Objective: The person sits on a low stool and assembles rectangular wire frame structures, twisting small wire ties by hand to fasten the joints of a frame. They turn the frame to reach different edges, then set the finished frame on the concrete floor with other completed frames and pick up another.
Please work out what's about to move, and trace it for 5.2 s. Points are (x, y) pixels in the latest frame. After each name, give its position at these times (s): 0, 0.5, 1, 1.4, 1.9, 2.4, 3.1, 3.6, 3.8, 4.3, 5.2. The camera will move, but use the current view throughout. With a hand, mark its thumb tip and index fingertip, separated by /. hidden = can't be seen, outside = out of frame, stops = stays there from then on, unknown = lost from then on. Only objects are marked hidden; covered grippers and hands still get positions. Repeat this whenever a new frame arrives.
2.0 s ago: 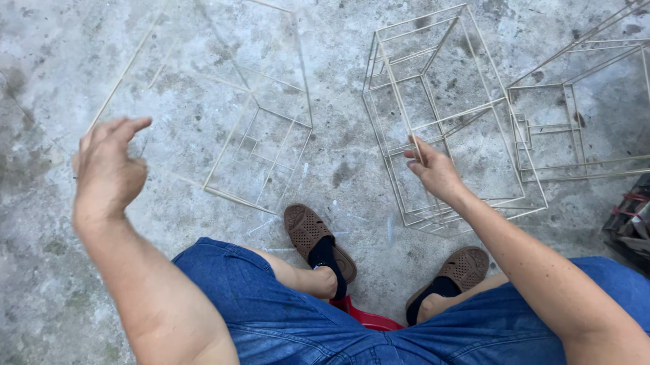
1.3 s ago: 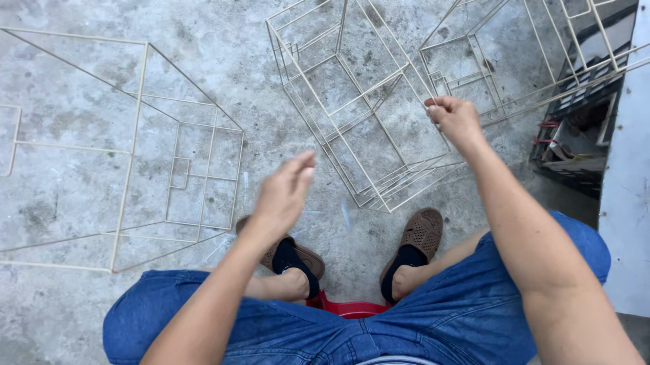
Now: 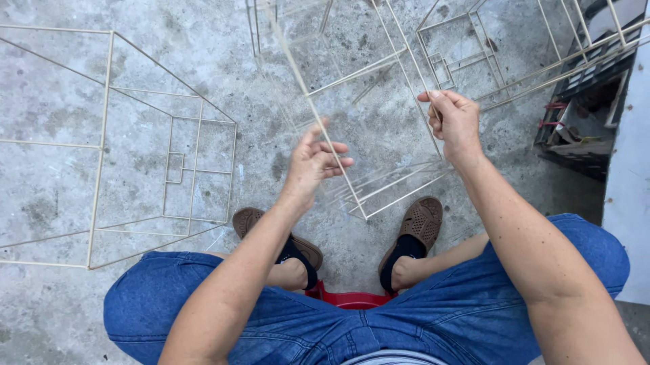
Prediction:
nested pair of wire frames: (350, 86) (363, 88) (365, 82) (356, 61) (302, 36) (324, 80) (385, 123) (392, 85) (390, 82) (394, 92) (389, 106)
left hand: (332, 151)/(331, 122) (310, 148)/(312, 106) (302, 141)/(310, 93) (297, 124)/(292, 68) (178, 32)/outside (263, 67)/(258, 40) (403, 251)/(414, 248) (369, 207)/(391, 196) (359, 199)/(379, 189) (338, 198)/(361, 167) (331, 158)/(333, 147)
right hand: (431, 92)/(422, 99) (478, 79)/(449, 94) (508, 59)/(463, 83) (509, 48)/(464, 74) (472, 59)/(443, 88) (449, 56)/(431, 92) (444, 76)/(427, 43) (502, 33)/(468, 20) (494, 42)/(468, 23) (475, 65)/(471, 28) (472, 62)/(470, 61)

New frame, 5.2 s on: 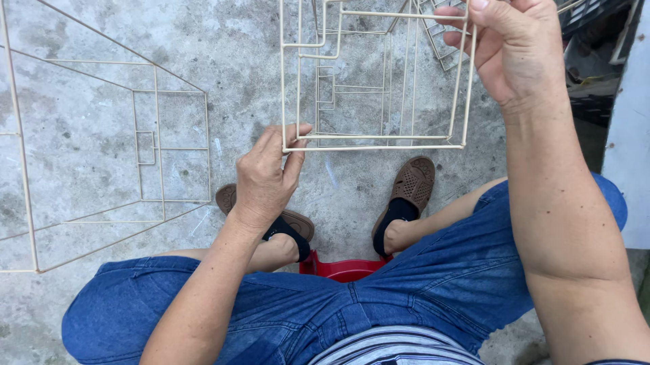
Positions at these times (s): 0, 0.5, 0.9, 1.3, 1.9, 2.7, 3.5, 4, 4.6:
nested pair of wire frames: (371, 71) (377, 77) (286, 105) (344, 115) (338, 51) (289, 44) (228, 13) (217, 6) (199, 7)
left hand: (305, 141)/(307, 128) (270, 118)/(270, 92) (67, 38)/(177, 49) (281, 116)/(297, 105) (311, 187)/(308, 169) (206, 110)/(155, 52) (277, 17)/(279, 3) (258, 21)/(263, 7) (280, 20)/(273, 2)
right hand: (479, 0)/outside (474, 17)/outside (403, 159)/(380, 122) (454, 4)/(441, 1) (427, 31)/outside (374, 83)/(364, 74) (311, 41)/(334, 13) (316, 43)/(319, 13) (307, 49)/(317, 28)

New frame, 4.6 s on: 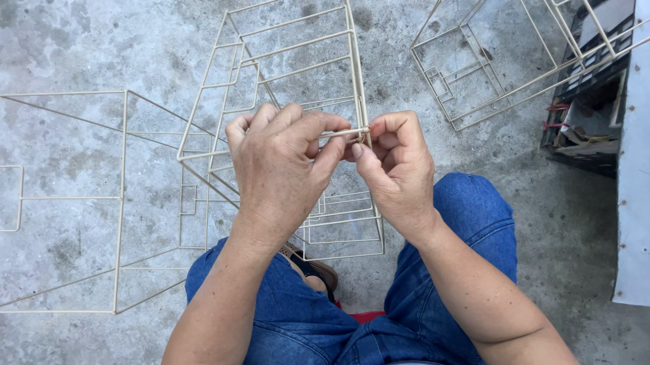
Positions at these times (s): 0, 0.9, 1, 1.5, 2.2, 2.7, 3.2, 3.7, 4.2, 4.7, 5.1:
nested pair of wire frames: (289, 127) (284, 136) (283, 141) (280, 155) (284, 159) (279, 160) (272, 155) (267, 155) (288, 144) (306, 143) (310, 136)
left hand: (348, 137)/(343, 127) (352, 144)/(345, 135) (350, 139)/(343, 136) (345, 151)/(340, 149) (350, 159)/(333, 154) (341, 159)/(326, 155) (325, 163)/(332, 143) (333, 159)/(332, 150) (342, 158)/(337, 145) (355, 168)/(358, 137) (351, 155)/(344, 144)
right hand: (359, 148)/(368, 134) (358, 140)/(364, 128) (355, 141)/(363, 130) (350, 150)/(361, 143) (351, 158)/(360, 154) (344, 159)/(354, 155) (345, 148)/(353, 141) (351, 156)/(353, 144) (363, 148)/(352, 141) (363, 146)/(354, 142) (358, 162)/(359, 145)

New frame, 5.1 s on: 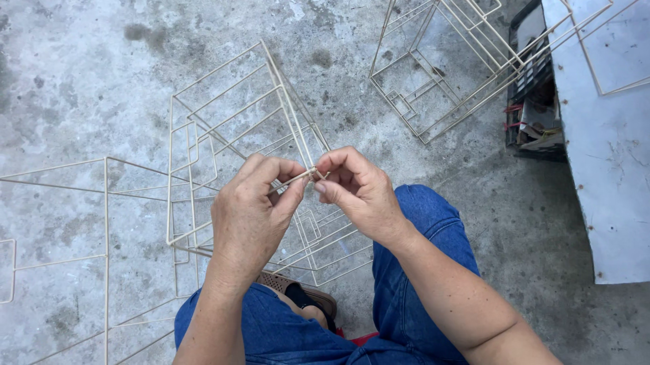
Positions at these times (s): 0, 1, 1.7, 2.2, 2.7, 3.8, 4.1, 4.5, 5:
nested pair of wire frames: (269, 170) (252, 173) (256, 172) (257, 166) stops
left hand: (306, 181)/(298, 172) (292, 192)/(300, 187) (314, 187)/(312, 176) (315, 172)/(302, 178) (318, 175)/(299, 185) (321, 178)/(312, 158) (317, 174)/(316, 164) (312, 177)/(311, 166) (311, 179)/(311, 164)
right hand: (319, 185)/(317, 171) (304, 197)/(322, 167) (324, 182)/(330, 166) (332, 176)/(319, 161) (330, 166)/(325, 164) (314, 143)/(311, 138) (330, 140)/(320, 141) (325, 157)/(318, 156) (330, 152)/(328, 157)

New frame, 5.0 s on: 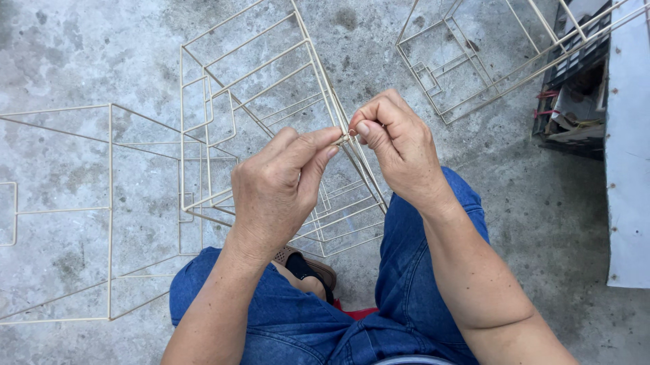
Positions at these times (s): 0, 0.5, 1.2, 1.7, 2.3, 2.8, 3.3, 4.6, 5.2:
nested pair of wire frames: (281, 127) (281, 128) (289, 137) (278, 138) (274, 143) (276, 143) (267, 140) (255, 139) (254, 142)
small orange wire tie: (350, 135) hidden hidden hidden hidden (366, 173) (352, 163) stops
left hand: (337, 150)/(339, 133) (326, 152)/(334, 129) (344, 164)/(339, 160) (337, 167)/(334, 158) (342, 162)/(327, 161) (348, 189)/(350, 178) (324, 150)/(327, 142) (314, 157)/(320, 152) (319, 155)/(321, 153)
right hand: (360, 121)/(356, 127) (338, 134)/(338, 133) (352, 140)/(336, 136) (354, 145)/(337, 144) (359, 161)/(338, 146) (377, 166)/(375, 169) (379, 183)/(380, 180) (380, 169)/(376, 165) (385, 164)/(379, 161)

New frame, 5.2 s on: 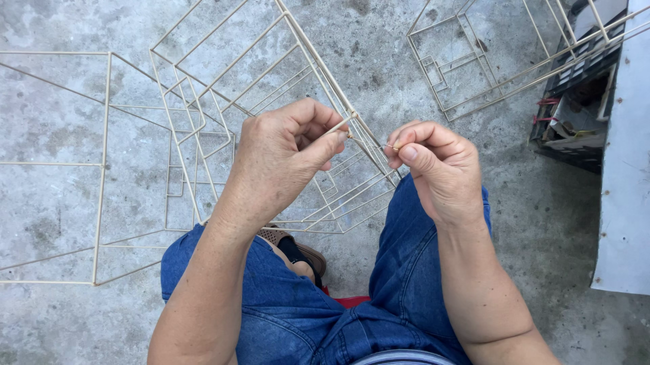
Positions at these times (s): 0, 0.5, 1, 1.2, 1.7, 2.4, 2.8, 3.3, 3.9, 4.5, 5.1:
nested pair of wire frames: (274, 112) (277, 111) (278, 113) (278, 112) (275, 112) (278, 114) (277, 111) (275, 111) (287, 117) (282, 117) (290, 118)
small orange wire tie: (375, 142) (376, 147) (379, 151) (383, 148) (379, 151) (376, 142) (368, 162) (370, 140) (397, 139) (375, 173) (408, 174)
left hand: (343, 132)/(344, 130) (349, 135)/(344, 138) (349, 143)/(343, 145) (350, 140)/(350, 137) (350, 142)/(343, 146) (353, 140)/(348, 144) (351, 135)/(348, 135) (345, 137)/(345, 138) (373, 150)/(369, 154) (369, 147)/(369, 149) (374, 157)/(368, 162)
right hand: (408, 149)/(401, 145) (407, 154)/(402, 150) (411, 156)/(404, 152) (416, 151)/(408, 149) (411, 158)/(405, 156) (401, 135)/(404, 130) (376, 184)/(379, 178) (390, 136)/(394, 134) (426, 123)/(429, 126) (376, 200)/(385, 198) (432, 181)/(437, 174)

